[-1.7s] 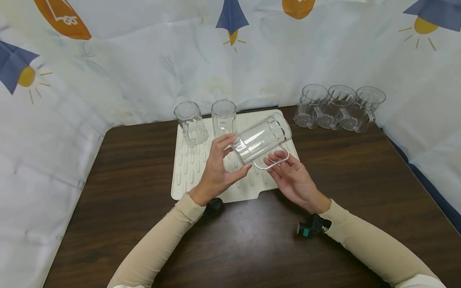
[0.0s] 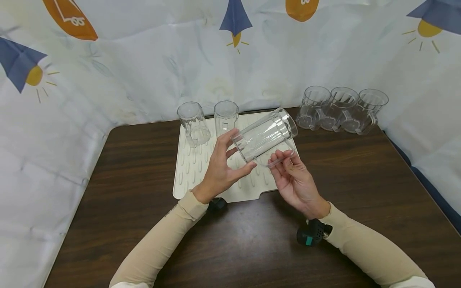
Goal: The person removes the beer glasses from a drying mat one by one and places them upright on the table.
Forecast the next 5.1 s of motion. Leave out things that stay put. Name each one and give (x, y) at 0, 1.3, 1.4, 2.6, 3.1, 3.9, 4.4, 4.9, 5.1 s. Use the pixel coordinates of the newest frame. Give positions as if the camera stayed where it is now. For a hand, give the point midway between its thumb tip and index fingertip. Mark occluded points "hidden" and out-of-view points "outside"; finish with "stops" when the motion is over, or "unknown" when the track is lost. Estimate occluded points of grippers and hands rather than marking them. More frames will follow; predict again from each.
clear beer mug: (264, 135) (280, 127) (282, 126) (299, 126) (314, 128) (347, 132) (365, 133) (377, 136) (379, 138)
left hand: (240, 148) (212, 152) (210, 153) (184, 173) (181, 179) stops
right hand: (281, 157) (301, 148) (302, 147) (310, 152) (324, 154) (357, 154) (372, 157) (382, 159) (383, 160)

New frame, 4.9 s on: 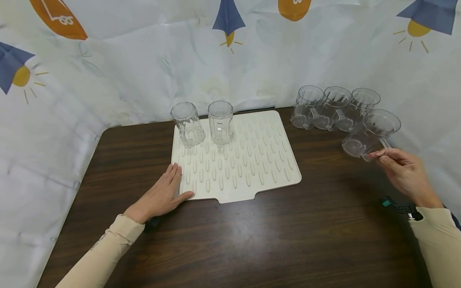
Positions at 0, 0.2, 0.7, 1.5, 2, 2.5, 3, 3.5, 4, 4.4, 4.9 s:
right hand: (375, 157) (376, 158) (377, 159) (383, 156) (393, 149) (411, 136) (383, 132) (339, 129) (310, 127) (288, 125) (267, 126)

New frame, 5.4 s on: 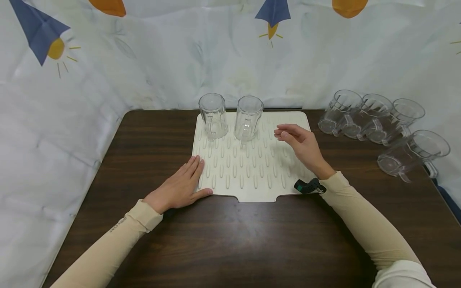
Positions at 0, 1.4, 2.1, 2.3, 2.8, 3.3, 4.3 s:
clear beer mug: (248, 118) (248, 118) (249, 117) (249, 117) (250, 119) (252, 119) (263, 123)
right hand: (274, 130) (236, 135) (236, 134) (237, 134) (240, 135) (243, 135) (256, 140)

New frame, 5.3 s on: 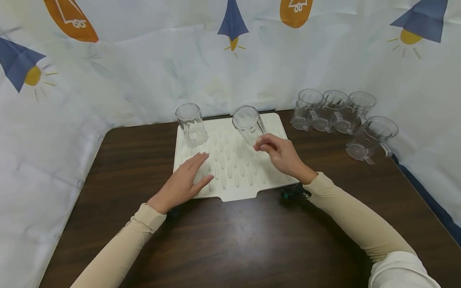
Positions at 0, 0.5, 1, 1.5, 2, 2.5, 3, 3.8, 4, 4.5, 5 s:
clear beer mug: (250, 126) (254, 129) (255, 132) (260, 135) (264, 138) (263, 140) (264, 141) (262, 142) (262, 141) (260, 140) (256, 138)
left hand: (202, 167) (213, 157) (218, 151) (225, 144) (237, 147) (240, 147) (240, 149) (238, 150) (237, 150) (236, 149) (233, 148)
right hand: (251, 147) (257, 151) (266, 155) (264, 158) (262, 162) (262, 164) (262, 166) (260, 168) (261, 167) (265, 158) (277, 151)

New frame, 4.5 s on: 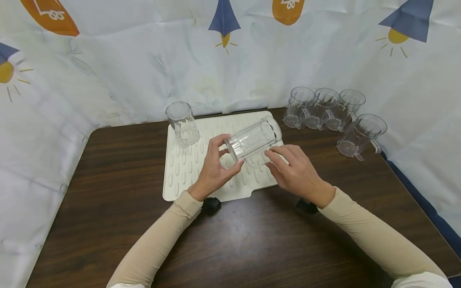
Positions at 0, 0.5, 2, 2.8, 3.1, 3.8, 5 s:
clear beer mug: (254, 139) (250, 137) (249, 134) (249, 133) (250, 132) (251, 130) (259, 128)
left hand: (229, 149) (226, 147) (225, 145) (225, 144) (225, 143) (224, 141) (204, 151)
right hand: (260, 157) (272, 150) (263, 147) (267, 148) (267, 147) (269, 146) (279, 141)

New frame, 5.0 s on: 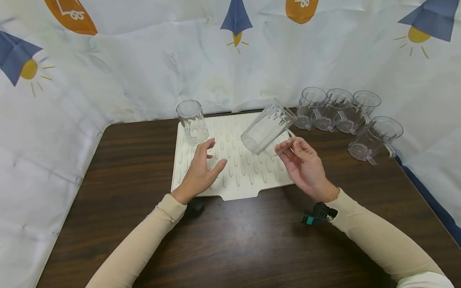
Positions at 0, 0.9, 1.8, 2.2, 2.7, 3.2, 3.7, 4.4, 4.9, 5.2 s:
clear beer mug: (268, 128) (286, 125) (308, 130) (318, 132) (328, 135) (337, 136) (343, 136) stops
left hand: (212, 149) (188, 160) (175, 170) (176, 176) (177, 177) unknown
right hand: (288, 142) (301, 140) (321, 144) (330, 148) (340, 150) (347, 151) (352, 152) (356, 152) (362, 149) (365, 147)

